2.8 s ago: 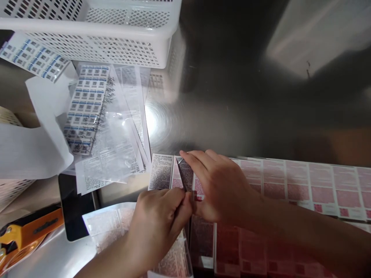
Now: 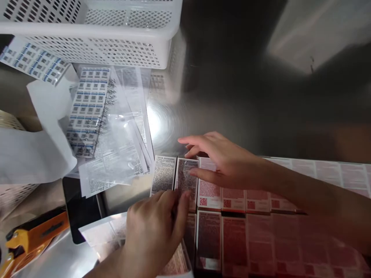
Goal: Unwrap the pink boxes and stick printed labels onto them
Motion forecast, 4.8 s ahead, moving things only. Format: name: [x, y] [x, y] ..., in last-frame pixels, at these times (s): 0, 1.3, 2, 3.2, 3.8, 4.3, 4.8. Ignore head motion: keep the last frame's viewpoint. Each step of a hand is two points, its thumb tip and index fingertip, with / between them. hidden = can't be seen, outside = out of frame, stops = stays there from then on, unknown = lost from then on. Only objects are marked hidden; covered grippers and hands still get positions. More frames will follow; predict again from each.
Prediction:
sheet of printed labels: [122, 243] [121, 240] [150, 269] outside hidden hidden hidden
clear printed label: [187, 177] [186, 178] [184, 179] [180, 173] stops
left hand: [184, 193]/[177, 213] [181, 190]/[176, 211] [174, 190]/[165, 209] outside outside unknown
right hand: [192, 171]/[178, 143] [181, 157]/[174, 147] [175, 177]/[178, 155] outside unknown

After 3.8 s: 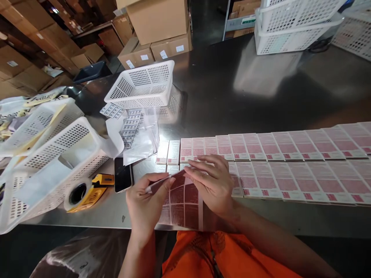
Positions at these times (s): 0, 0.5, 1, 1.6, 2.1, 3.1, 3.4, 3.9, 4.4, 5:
sheet of printed labels: [180, 202] [183, 204] [183, 204] [183, 204] [182, 204] [161, 218] [154, 223] [165, 213] [155, 178] [165, 180]
clear printed label: hidden hidden [179, 175] [182, 178] [181, 179] [199, 160] [193, 159] [188, 150] [178, 133] [185, 142]
left hand: [170, 177]/[164, 177] [174, 182]/[169, 170] [172, 179]/[169, 169] [175, 181]/[175, 170] [177, 180]/[176, 169] unknown
right hand: [189, 170]/[184, 171] [185, 173]/[181, 173] [188, 172]/[184, 180] [192, 173]/[185, 180] [189, 173]/[183, 177] [210, 164]/[206, 164] [197, 158]/[195, 153] [193, 148]/[189, 137] [188, 126]/[188, 127] [186, 130]/[189, 132]

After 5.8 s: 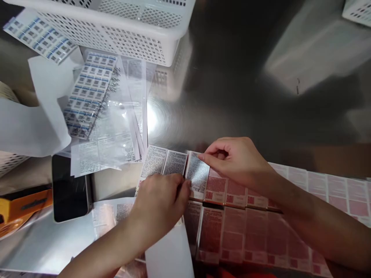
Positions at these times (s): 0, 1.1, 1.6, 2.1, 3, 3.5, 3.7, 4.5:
sheet of printed labels: [154, 246] [155, 238] [155, 235] [153, 237] [156, 236] [156, 237] [157, 238] [156, 263]

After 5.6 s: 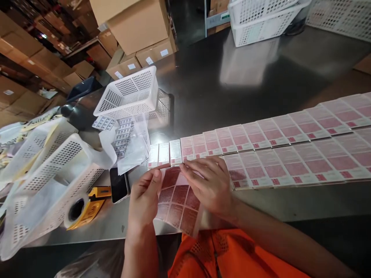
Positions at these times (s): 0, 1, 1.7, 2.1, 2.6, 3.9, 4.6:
sheet of printed labels: [177, 201] [169, 221] [169, 212] [168, 211] [168, 210] [170, 220] [173, 195]
clear printed label: [184, 175] [211, 164] [202, 167] [202, 169] [201, 169] [204, 170] hidden
left hand: [161, 169]/[169, 166] [199, 174]/[200, 188] [202, 177]/[202, 194] [201, 181]/[201, 197] [201, 180]/[202, 196] [205, 183]/[200, 198] [155, 156]/[160, 161]
right hand: [185, 170]/[180, 168] [211, 164]/[216, 154] [208, 159]/[210, 162] [207, 160]/[209, 164] [207, 160]/[209, 164] [210, 159]/[208, 148] [188, 185]/[185, 170]

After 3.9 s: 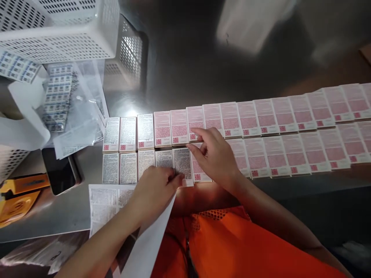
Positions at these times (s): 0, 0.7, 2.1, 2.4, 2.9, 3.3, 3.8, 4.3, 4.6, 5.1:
sheet of printed labels: [130, 228] [132, 210] outside [71, 256] [67, 253] [84, 240] [90, 221] [101, 212] [108, 206] [117, 182]
clear printed label: hidden hidden hidden hidden hidden [116, 196] [124, 203] [165, 161] [164, 121] [163, 122]
left hand: [182, 174]/[174, 192] [89, 153]/[111, 154] unknown
right hand: [192, 145]/[192, 131] [158, 189]/[156, 167] outside [97, 227]/[102, 227] [129, 197]/[112, 209] [142, 188]/[114, 206] [137, 211]/[133, 217] [175, 163]/[188, 149] [166, 120]/[179, 107] [162, 106]/[171, 109]

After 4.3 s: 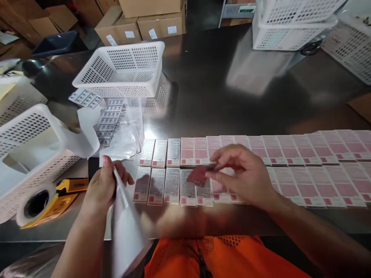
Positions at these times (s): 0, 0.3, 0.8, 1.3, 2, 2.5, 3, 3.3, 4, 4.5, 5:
sheet of printed labels: [147, 210] [154, 206] [156, 189] [160, 184] [160, 183] [161, 183] [161, 183] [161, 187] [173, 204] [202, 204] [211, 205]
clear printed label: [199, 175] [194, 146] [189, 145] [188, 147] [188, 148] [188, 148] [188, 148] stops
right hand: [208, 176]/[218, 167] [198, 147]/[205, 138] [190, 135]/[196, 137] [189, 137]/[194, 141] [189, 137]/[193, 141] [189, 137]/[193, 141] [189, 138]/[193, 140] [192, 138]/[193, 128] [194, 171]/[191, 149] [210, 180]/[209, 180] [231, 178]/[236, 182]

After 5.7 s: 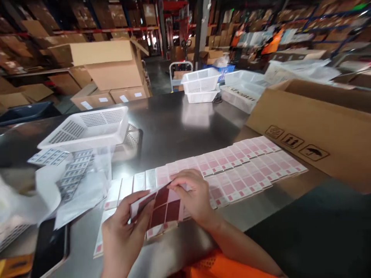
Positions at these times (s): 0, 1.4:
left hand: [149, 202]/[142, 196] [146, 190]/[138, 187]
right hand: [170, 182]/[170, 188] [167, 187]/[163, 192]

